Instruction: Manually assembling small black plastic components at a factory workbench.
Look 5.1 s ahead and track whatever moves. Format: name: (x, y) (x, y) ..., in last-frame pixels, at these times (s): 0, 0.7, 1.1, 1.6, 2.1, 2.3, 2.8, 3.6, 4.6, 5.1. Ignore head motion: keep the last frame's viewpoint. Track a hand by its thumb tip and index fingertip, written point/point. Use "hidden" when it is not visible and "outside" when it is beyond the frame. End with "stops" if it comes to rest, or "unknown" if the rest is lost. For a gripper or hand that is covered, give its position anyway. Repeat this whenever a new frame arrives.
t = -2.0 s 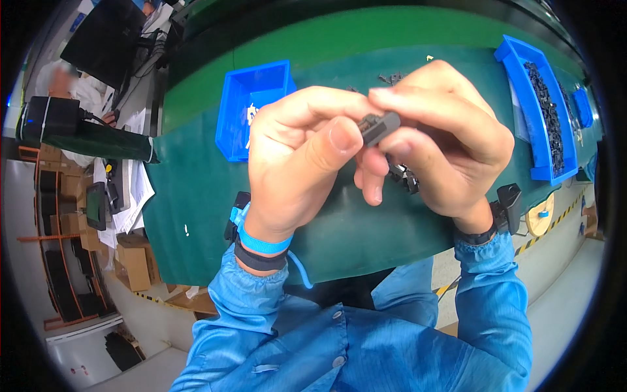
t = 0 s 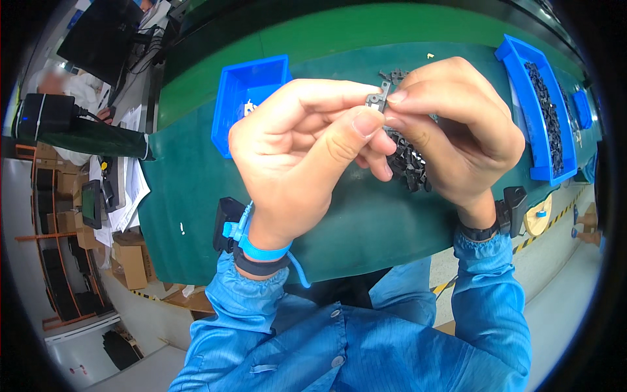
black plastic housing: (379, 98) (376, 103) (378, 101) (345, 90) hidden hidden hidden (349, 99) (342, 96) (350, 101)
left hand: (362, 111)/(368, 91) (363, 111)/(365, 95) (362, 114)/(366, 96) (322, 92)/(337, 89) (320, 84)/(336, 95) (313, 84)/(330, 96) (312, 95)/(326, 114) (322, 90)/(351, 106) (320, 83)/(359, 102) (336, 85)/(358, 108)
right hand: (391, 114)/(400, 93) (387, 115)/(397, 100) (389, 114)/(400, 100) (357, 104)/(362, 79) (355, 101)/(347, 88) (347, 99)/(339, 84) (341, 111)/(339, 99) (362, 108)/(350, 84) (370, 110)/(355, 85) (371, 104)/(363, 88)

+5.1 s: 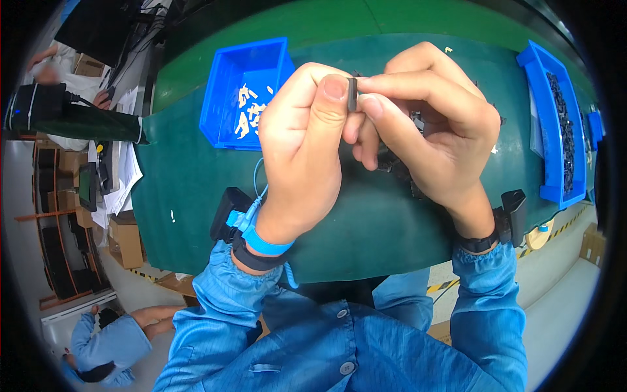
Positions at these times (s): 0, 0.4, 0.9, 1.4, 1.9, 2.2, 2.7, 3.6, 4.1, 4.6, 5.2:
black plastic housing: (353, 95) (354, 95) (357, 96) (356, 96) (357, 96) (356, 97) (354, 103) (359, 105) (362, 106) (369, 108) (372, 104)
left hand: (336, 75)/(362, 103) (339, 76)/(360, 103) (342, 77)/(363, 104) (341, 79)/(362, 106) (341, 79)/(364, 105) (340, 78)/(365, 104) (337, 74)/(369, 120) (338, 74)/(380, 111) (345, 77)/(386, 112) (347, 85)/(383, 114) (341, 83)/(387, 108)
right hand: (378, 100)/(369, 80) (375, 100)/(365, 86) (376, 103)/(368, 85) (374, 105)/(368, 88) (377, 105)/(370, 88) (377, 105)/(369, 90) (387, 104)/(386, 99) (379, 109)/(381, 96) (379, 109)/(380, 99) (378, 119)/(369, 78) (378, 118)/(371, 80)

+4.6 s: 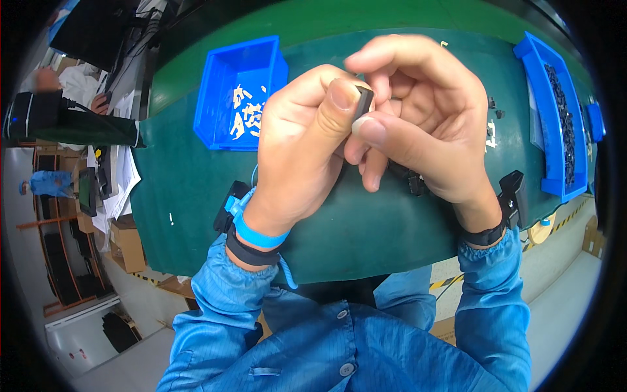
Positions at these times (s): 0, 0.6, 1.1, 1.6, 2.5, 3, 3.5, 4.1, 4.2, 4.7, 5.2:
left hand: (337, 79)/(377, 109) (332, 78)/(381, 102) (342, 87)/(375, 74) (327, 78)/(373, 71) (382, 93)/(400, 100) unknown
right hand: (372, 114)/(361, 72) (372, 114)/(363, 74) (379, 113)/(361, 71) (371, 115)/(352, 90) (406, 46)/(393, 41) (429, 30)/(408, 37) (454, 61)/(429, 56) (574, 91)/(569, 80) (578, 99)/(575, 89) (456, 69)/(452, 57) (405, 49)/(421, 50)

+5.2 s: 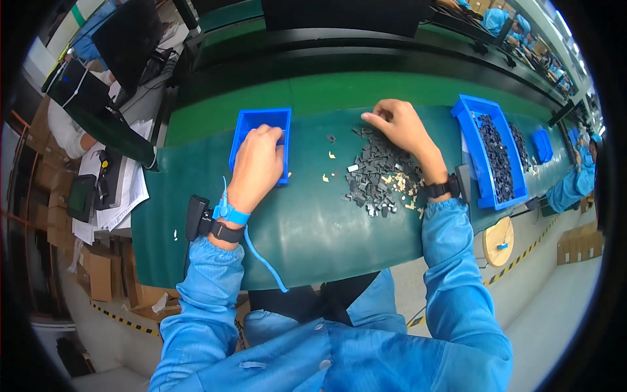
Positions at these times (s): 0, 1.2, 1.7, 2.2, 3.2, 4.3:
black plastic housing: hidden (325, 146) (328, 150) (350, 156) hidden hidden
left hand: (278, 145)/(279, 141) (319, 157)/(319, 138) (326, 156)/(323, 149) (348, 165)/(342, 163) (317, 164)/(321, 156) (320, 160)/(323, 153)
right hand: (367, 121)/(379, 121) (336, 148)/(329, 139) (337, 151)/(330, 143) (354, 135)/(349, 138) (352, 160)/(351, 152) (342, 174)/(342, 165)

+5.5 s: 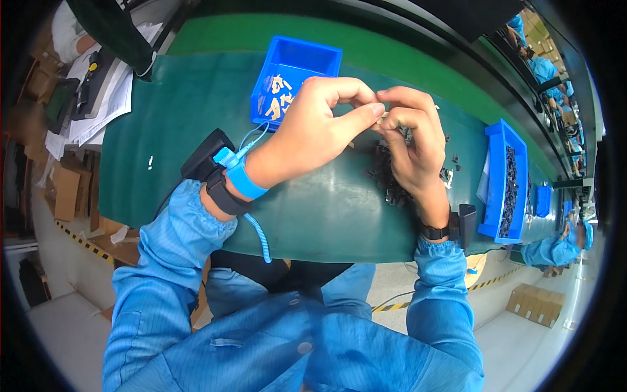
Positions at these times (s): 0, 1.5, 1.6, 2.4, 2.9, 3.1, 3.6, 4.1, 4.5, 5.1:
small beige and orange flex strip: (381, 116) (389, 104) (389, 104) (386, 108) (382, 114) (382, 112) (382, 112) (382, 111) (381, 112) (370, 92)
left hand: (378, 109)/(379, 113) (381, 113)/(385, 111) (381, 112)/(384, 110) (372, 116)/(378, 113) (372, 123)/(375, 119) (376, 124)/(378, 121) (375, 121)/(378, 118) (376, 121)/(377, 120) (377, 121)/(378, 121) (356, 92)/(359, 96)
right hand: (380, 117)/(386, 117) (393, 114)/(402, 105) (393, 114)/(400, 105) (390, 118)/(394, 109) (386, 124)/(390, 114) (387, 122)/(389, 115) (388, 122)/(387, 114) (388, 122)/(387, 116) (386, 120)/(386, 116) (391, 99)/(391, 98)

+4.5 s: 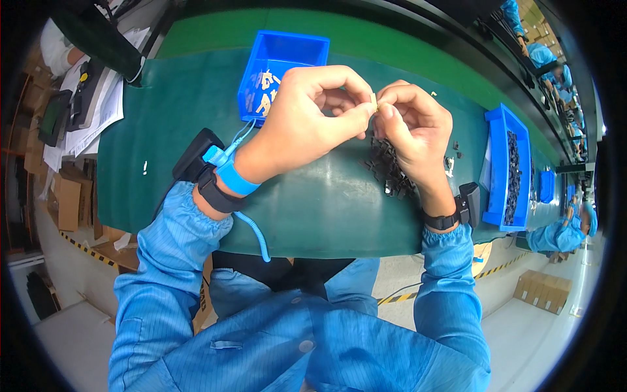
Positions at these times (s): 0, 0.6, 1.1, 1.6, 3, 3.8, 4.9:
small beige and orange flex strip: (374, 100) (358, 79) (303, 25) (316, 31) (324, 29) (325, 32) (329, 32)
left hand: (370, 110)/(371, 110) (344, 80)/(347, 84) (289, 29)/(299, 34) (303, 31)/(312, 38) (318, 41)/(319, 33) (319, 41)/(321, 40) (322, 41)/(326, 41)
right hand: (380, 109)/(379, 104) (385, 87)/(384, 86) (320, 63)/(309, 57) (334, 29)/(324, 29) (332, 30)/(330, 34) (335, 36)/(335, 37) (339, 36)/(338, 38)

